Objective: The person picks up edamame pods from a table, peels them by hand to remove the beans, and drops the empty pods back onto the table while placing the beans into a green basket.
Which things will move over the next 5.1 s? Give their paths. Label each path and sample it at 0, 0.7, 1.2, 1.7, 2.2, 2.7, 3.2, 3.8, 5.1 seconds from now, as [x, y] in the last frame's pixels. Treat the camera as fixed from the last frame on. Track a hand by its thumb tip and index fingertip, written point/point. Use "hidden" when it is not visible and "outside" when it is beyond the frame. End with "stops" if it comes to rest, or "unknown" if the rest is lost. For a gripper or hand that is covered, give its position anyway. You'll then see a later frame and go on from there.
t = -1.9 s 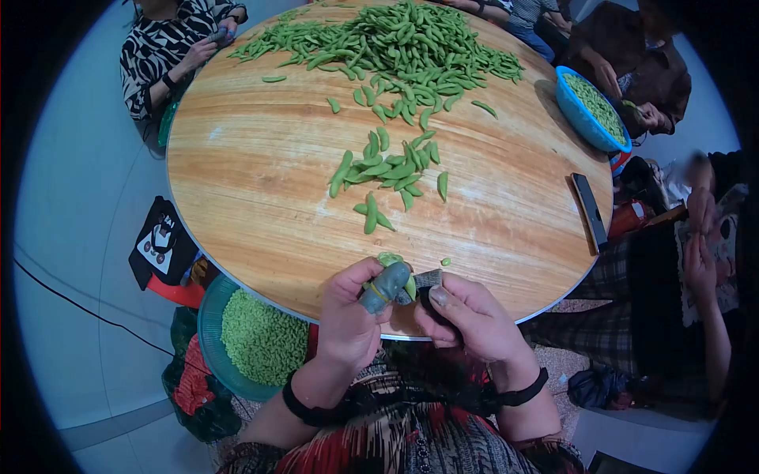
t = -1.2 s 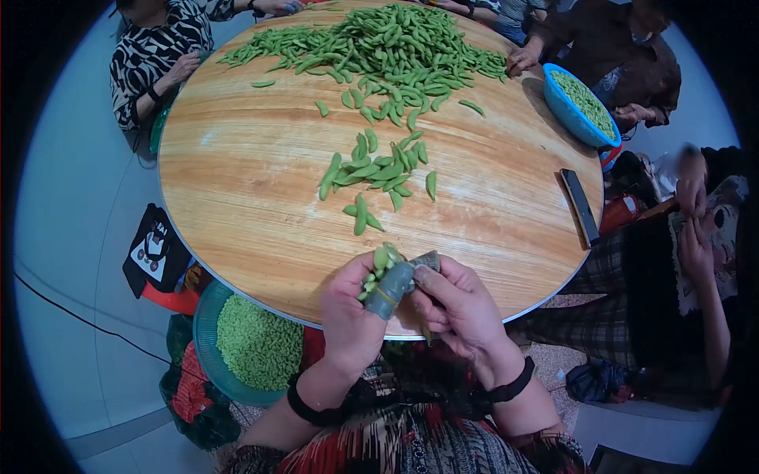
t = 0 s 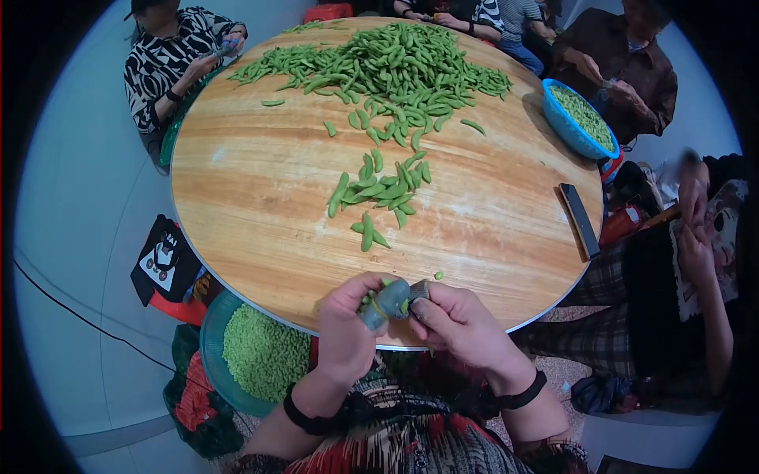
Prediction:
green edamame pod: [401, 303] [424, 333] [424, 333] hidden hidden hidden hidden hidden hidden
green edamame pod: [366, 232] [366, 232] [405, 226] [406, 301] [407, 314] [396, 288] [387, 277] stops
green edamame pod: [379, 238] [379, 238] [379, 238] [379, 238] [379, 238] [379, 238] [379, 238] [386, 243] [417, 297]
left hand: [391, 294]/[392, 284] [363, 293]/[363, 263] [397, 310]/[401, 280] [384, 301]/[384, 284] [388, 317]/[389, 299] [397, 312]/[399, 284] [399, 336]/[415, 311] [222, 339]/[219, 325] [438, 301]/[441, 299]
right hand: [417, 303]/[422, 326] [390, 253]/[406, 262] [427, 244]/[435, 238] [418, 315]/[419, 334] [416, 319]/[407, 333] [418, 313]/[409, 325] [419, 302]/[410, 305] [406, 246]/[414, 241] [440, 311]/[441, 327]

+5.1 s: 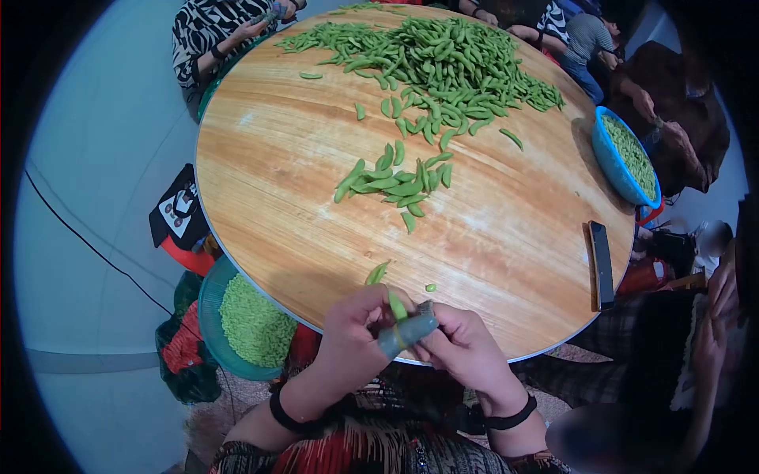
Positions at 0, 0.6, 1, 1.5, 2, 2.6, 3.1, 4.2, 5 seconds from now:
green edamame pod: [397, 306] [428, 327] [428, 327] hidden hidden hidden hidden hidden hidden
short edamame pod: [408, 220] [408, 220] [409, 252] stops
green edamame pod: hidden hidden [404, 203] [404, 203] [404, 203] [404, 203] [409, 213] [375, 317] [383, 286]
left hand: [413, 318]/[417, 316] [360, 286]/[381, 272] [392, 303]/[399, 259] [371, 296]/[374, 276] [374, 296]/[367, 300] [374, 308]/[372, 289] [372, 319]/[394, 303] [372, 314]/[370, 308] [368, 304]/[376, 270]
right hand: [414, 327]/[412, 344] [412, 208]/[428, 209] [420, 267]/[422, 276] [389, 317]/[379, 332] [392, 319]/[384, 341] [381, 303]/[373, 319] [427, 219]/[434, 217] [389, 312]/[379, 330] [403, 236]/[423, 228]

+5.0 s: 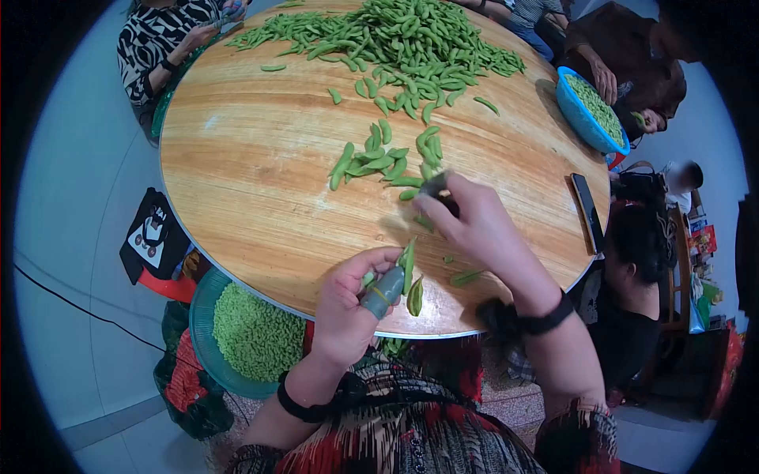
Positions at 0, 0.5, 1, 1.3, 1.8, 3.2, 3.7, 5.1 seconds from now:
short edamame pod: [425, 222] [425, 222] [425, 222] [421, 247] [415, 295] hidden hidden hidden
green edamame pod: [408, 265] [424, 290] hidden hidden hidden hidden hidden hidden
green edamame pod: [409, 193] [409, 193] [409, 193] [409, 193] [409, 193] [425, 201] [431, 222] [431, 222]
green edamame pod: [404, 182] [404, 182] [404, 182] [404, 182] [404, 182] hidden [403, 290] [421, 313]
left hand: [399, 287]/[398, 251] [398, 302]/[420, 268] [351, 271]/[354, 261] [376, 267]/[384, 251] [399, 284]/[399, 276] [408, 295]/[423, 272] [380, 277]/[395, 261] [422, 325]/[418, 259]
right hand: [421, 211]/[436, 200] [435, 257]/[431, 275] [429, 289]/[438, 283] [425, 236]/[439, 229] [442, 291]/[444, 316] [439, 215]/[450, 202] [430, 298]/[429, 324] [429, 293]/[418, 279]

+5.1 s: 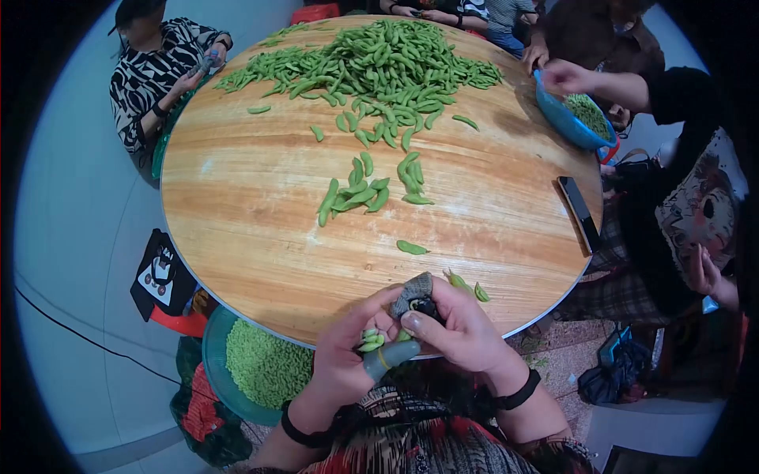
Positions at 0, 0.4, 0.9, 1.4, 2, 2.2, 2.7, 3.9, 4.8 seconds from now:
green edamame pod: [417, 199] [417, 199] [416, 199] [417, 308] [408, 297] [414, 320] [370, 288] hidden hidden
left hand: [408, 346]/[396, 286] [400, 335]/[409, 318] [371, 303]/[377, 285] [402, 314]/[415, 290] [401, 312]/[398, 289] [395, 325]/[405, 305] [369, 297]/[374, 273] [387, 309]/[395, 295] [374, 295]/[379, 274]
right hand: [407, 317]/[398, 305] [412, 304]/[404, 302] [431, 207]/[442, 196] [428, 311]/[430, 313] [428, 316]/[431, 338] [429, 313]/[429, 332] [421, 215]/[423, 219] [426, 320]/[428, 346] [424, 225]/[430, 224]

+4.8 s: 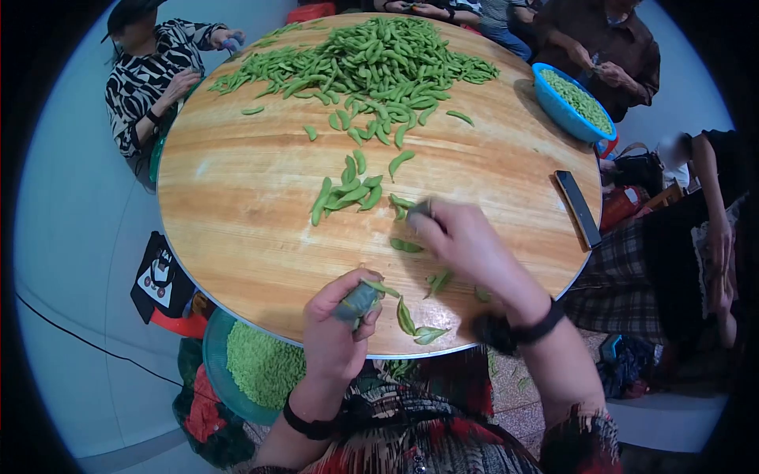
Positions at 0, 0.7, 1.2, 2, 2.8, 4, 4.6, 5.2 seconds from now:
green edamame pod: [406, 204] [418, 324] [402, 332] [406, 285] hidden hidden hidden hidden
left hand: [365, 295]/[370, 273] [401, 322]/[406, 299] [389, 324]/[389, 309] [392, 295]/[397, 262] [378, 280]/[391, 262] [389, 309]/[369, 257] [393, 326]/[409, 292] [370, 289]/[369, 278]
right hand: [416, 222]/[423, 221] [420, 311]/[420, 316] [417, 321]/[420, 342] [414, 279]/[410, 293] [387, 302]/[404, 300] [394, 291]/[393, 286] [416, 288]/[413, 291] [415, 232]/[421, 218]

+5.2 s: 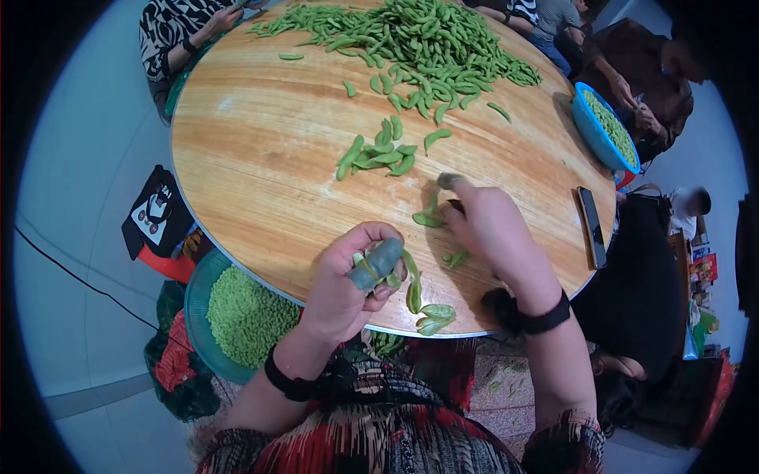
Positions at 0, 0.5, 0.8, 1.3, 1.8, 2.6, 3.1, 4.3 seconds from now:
curved edamame pod: [432, 204] [432, 204] [432, 204] [432, 204] [431, 205] [416, 301] [418, 313] [359, 250]
left hand: [396, 253]/[397, 242] [414, 294]/[423, 275] [411, 304]/[429, 277] [413, 291]/[426, 276] [211, 302]/[213, 287] [404, 298]/[410, 277] [405, 309]/[414, 298] [367, 258]/[369, 238]
right hand: [445, 208]/[452, 195] [436, 296]/[448, 301] [439, 301]/[454, 306] [451, 291]/[450, 301] [452, 210]/[441, 194] [439, 317]/[427, 337] [441, 318]/[428, 332] [403, 245]/[407, 238]

